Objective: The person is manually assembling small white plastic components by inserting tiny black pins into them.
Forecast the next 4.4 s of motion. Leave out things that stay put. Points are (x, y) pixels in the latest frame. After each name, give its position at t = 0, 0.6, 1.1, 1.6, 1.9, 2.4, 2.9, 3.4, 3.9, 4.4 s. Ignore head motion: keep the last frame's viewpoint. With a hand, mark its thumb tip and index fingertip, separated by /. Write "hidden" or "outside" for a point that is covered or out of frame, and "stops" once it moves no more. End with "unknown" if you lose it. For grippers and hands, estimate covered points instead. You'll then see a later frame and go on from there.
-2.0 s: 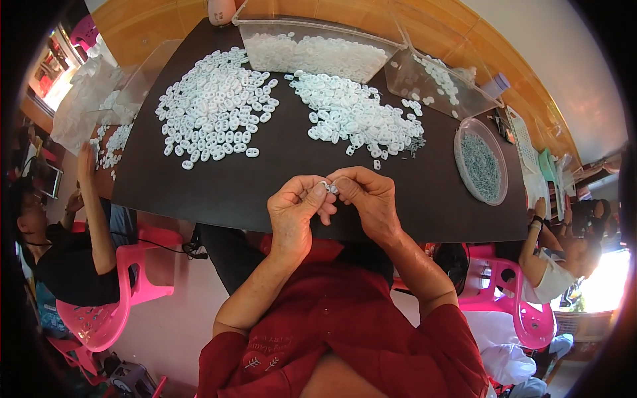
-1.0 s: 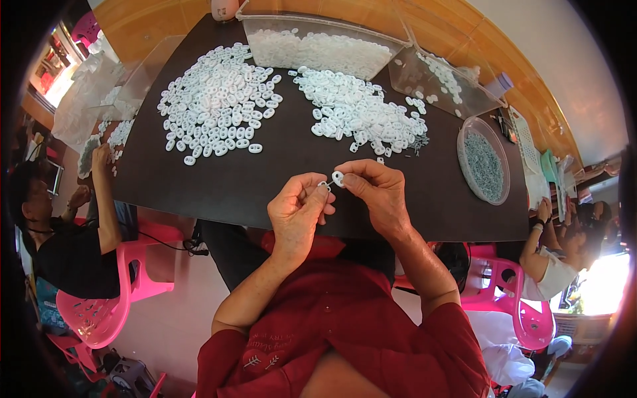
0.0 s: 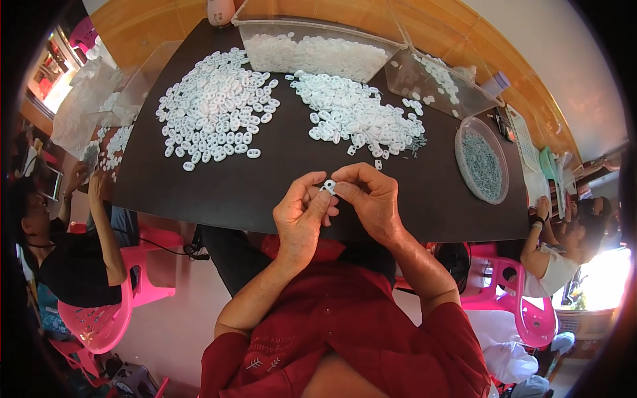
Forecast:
white oval two-hole plastic shell: (329, 186) (329, 183) (332, 185) (327, 188) (326, 190) (326, 193) (325, 195) (323, 192) (323, 203) (327, 208)
small white plastic insert: (323, 190) (328, 190) (330, 192) (326, 197) (326, 198) (326, 200) (325, 201) (325, 201) (324, 209) hidden
left hand: (327, 192)/(326, 175) (326, 189)/(328, 171) (326, 191)/(327, 174) (321, 193)/(322, 177) (319, 195)/(321, 180) (317, 198)/(318, 183) (317, 199)/(320, 188) (315, 197)/(317, 181) (316, 207)/(317, 192) (324, 210)/(320, 195)
right hand: (340, 184)/(336, 179) (335, 198)/(335, 178) (336, 199)/(336, 179) (330, 204)/(330, 182) (329, 206)/(329, 184) (325, 204)/(329, 184) (324, 203)/(329, 186) (320, 206)/(330, 187) (319, 208)/(327, 195) (326, 208)/(331, 198)

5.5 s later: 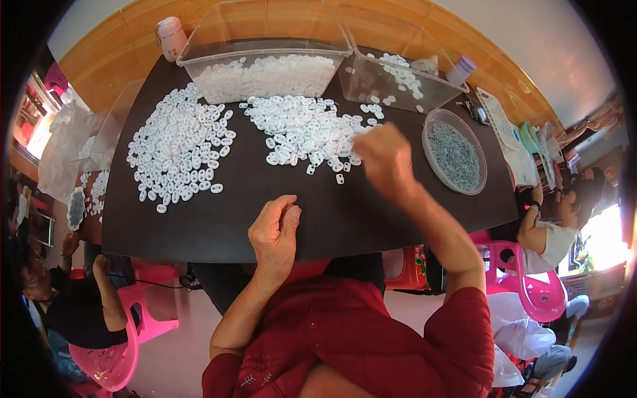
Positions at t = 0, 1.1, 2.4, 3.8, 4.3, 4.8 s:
small white plastic insert: (339, 179) (321, 219) (310, 206) (308, 208) stops
left hand: (296, 207)/(293, 199) (319, 211)/(324, 209) (308, 204)/(310, 204) (308, 210)/(311, 205) stops
right hand: (360, 144)/(362, 141) (332, 214)/(328, 213) (354, 190)/(357, 187) (321, 208)/(321, 204) (320, 209)/(321, 209) (348, 169)/(350, 163)

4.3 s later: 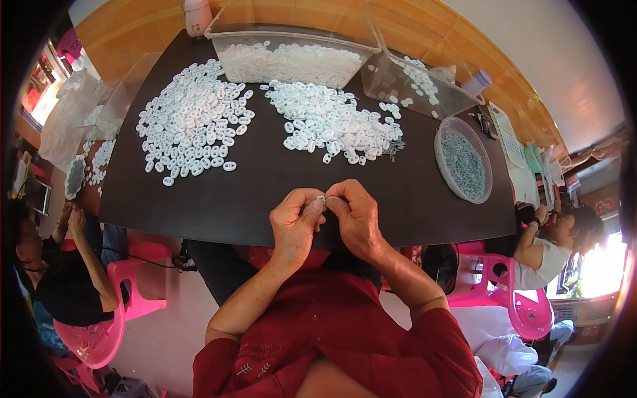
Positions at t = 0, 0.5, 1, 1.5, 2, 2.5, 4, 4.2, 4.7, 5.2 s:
small white plastic insert: (320, 199) (319, 196) (319, 196) (313, 190) (307, 191) (307, 198) (305, 200) (306, 201) (311, 202) (313, 203)
white oval two-hole plastic shell: hidden hidden hidden (333, 185) (323, 195) (321, 190) (311, 196) stops
left hand: (321, 201)/(324, 197) (320, 198)/(322, 194) (320, 199)/(323, 194) (313, 192)/(316, 189) (306, 191)/(310, 188) (309, 199)/(310, 190) (308, 204)/(307, 192) (309, 204)/(307, 188) (306, 199)/(311, 187) (305, 196)/(311, 188)
right hand: (332, 198)/(333, 198) (361, 163)/(364, 157) (353, 163)/(357, 161) (337, 185)/(335, 182) (327, 193)/(320, 185) (329, 187)/(323, 180) (320, 195)/(316, 189) (321, 197)/(316, 190) (321, 203)/(316, 191) (318, 209)/(317, 189)

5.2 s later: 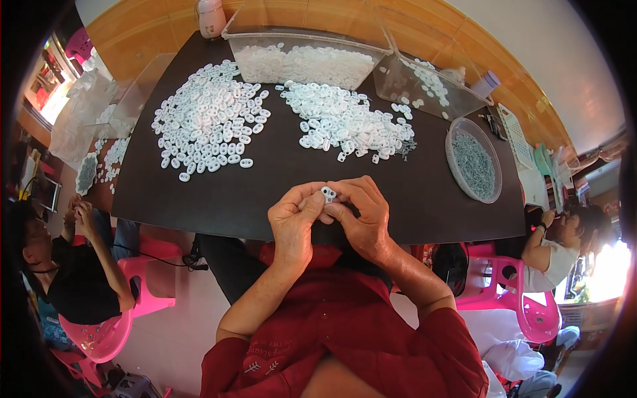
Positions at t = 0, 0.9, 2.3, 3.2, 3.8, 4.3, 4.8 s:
left hand: (320, 192)/(326, 185) (321, 200)/(323, 184) (318, 202)/(322, 188) (316, 207)/(319, 193) (318, 209)/(320, 194) (318, 206)/(318, 190) (313, 204)/(315, 189)

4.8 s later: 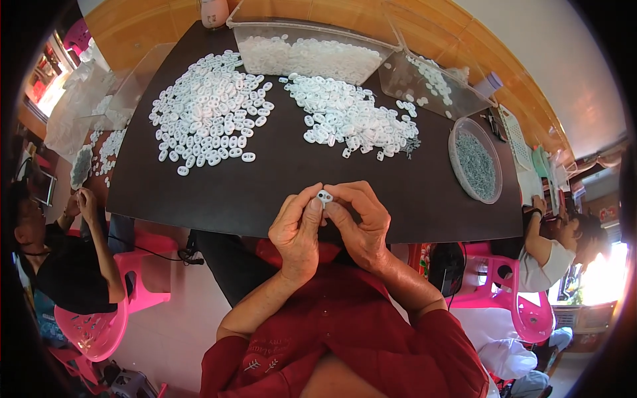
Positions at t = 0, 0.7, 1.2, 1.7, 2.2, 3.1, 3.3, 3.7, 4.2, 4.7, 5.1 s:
white oval two-hole plastic shell: (324, 196) (327, 202) (327, 203) (327, 203) (331, 207) (446, 108) (465, 69) hidden hidden hidden hidden
small white plastic insert: (380, 155) (380, 155) (380, 155) (380, 155) (380, 155) (380, 155) (380, 155) (380, 155) (375, 159) (369, 164) (358, 158)
left hand: (318, 202)/(320, 186) (319, 207)/(324, 194) (317, 207)/(322, 196) (317, 206)/(321, 197) (320, 206)/(326, 203) (327, 202)/(327, 189) (328, 201)/(330, 191) stops
right hand: (331, 204)/(329, 191) (331, 210)/(332, 194) (330, 211)/(331, 194) (329, 209)/(332, 193) (333, 210)/(338, 197) (446, 117)/(452, 108) (468, 75)/(471, 67) (406, 142)/(402, 139) (387, 164)/(386, 162) (372, 172)/(381, 169) (366, 164)/(369, 157)

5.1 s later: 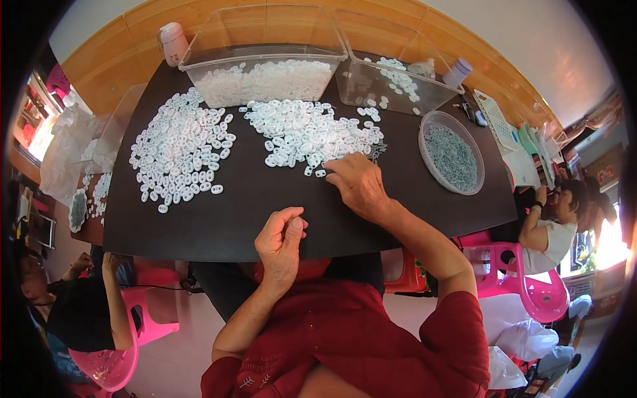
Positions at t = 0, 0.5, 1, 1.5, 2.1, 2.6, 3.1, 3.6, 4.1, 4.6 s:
small white plastic insert: (320, 173) (310, 189) (298, 209) (304, 206) (305, 209) (304, 212) stops
tiny dark pin: hidden hidden hidden hidden hidden hidden hidden (373, 167) (308, 211) (309, 214)
right hand: (332, 178)/(333, 170) (320, 188)/(324, 188) (309, 210)/(304, 212) (380, 161)/(374, 154) (380, 175)/(379, 168) (386, 166)/(384, 161) (388, 162)/(389, 158) (378, 175)/(381, 172) (314, 212)/(314, 201) (313, 215)/(313, 203)

